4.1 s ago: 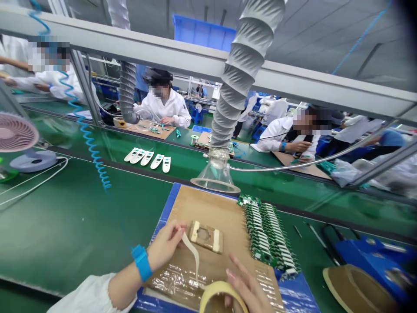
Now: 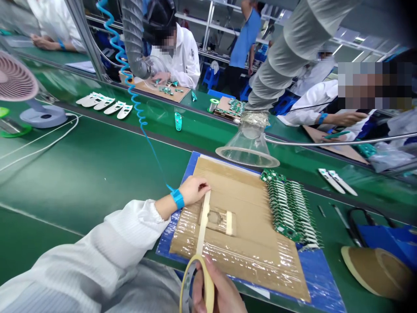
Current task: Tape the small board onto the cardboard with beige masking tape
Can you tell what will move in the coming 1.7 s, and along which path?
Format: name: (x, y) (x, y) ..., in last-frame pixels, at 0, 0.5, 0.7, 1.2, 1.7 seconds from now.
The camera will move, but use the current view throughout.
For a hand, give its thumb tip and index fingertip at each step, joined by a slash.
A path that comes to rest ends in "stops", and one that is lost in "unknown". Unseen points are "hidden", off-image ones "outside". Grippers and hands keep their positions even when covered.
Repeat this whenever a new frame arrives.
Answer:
roll of beige masking tape: (197, 286) (195, 286) (196, 285) (197, 279) (199, 275)
left hand: (209, 188)/(208, 191) (210, 189)/(207, 192) (210, 191)/(207, 193) (209, 191)/(211, 188) (216, 204)/(221, 205)

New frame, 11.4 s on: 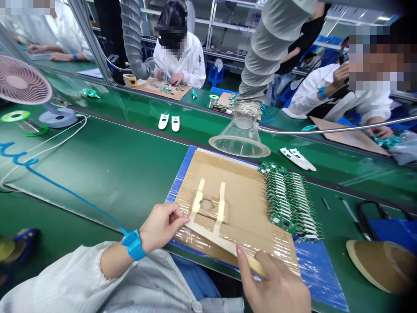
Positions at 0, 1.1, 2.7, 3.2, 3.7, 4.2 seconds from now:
roll of beige masking tape: (254, 263) (240, 241) hidden (277, 311) (254, 236) (242, 197)
left hand: (188, 220)/(180, 226) (191, 227)/(197, 219) (236, 248)/(237, 246) (236, 259)/(233, 252) (219, 226)/(207, 224) (195, 183)/(190, 184)
right hand: (245, 247)/(259, 267) (240, 233)/(245, 245) unknown

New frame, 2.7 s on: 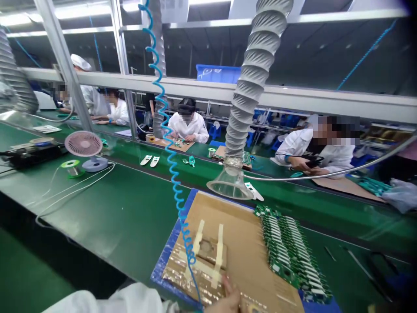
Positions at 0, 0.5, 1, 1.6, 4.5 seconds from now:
roll of beige masking tape: hidden outside (248, 271) (238, 236) hidden
left hand: (239, 304)/(241, 304) (229, 288)/(229, 290) (213, 253)/(204, 255) (195, 220)/(191, 222) (250, 263)/(249, 231)

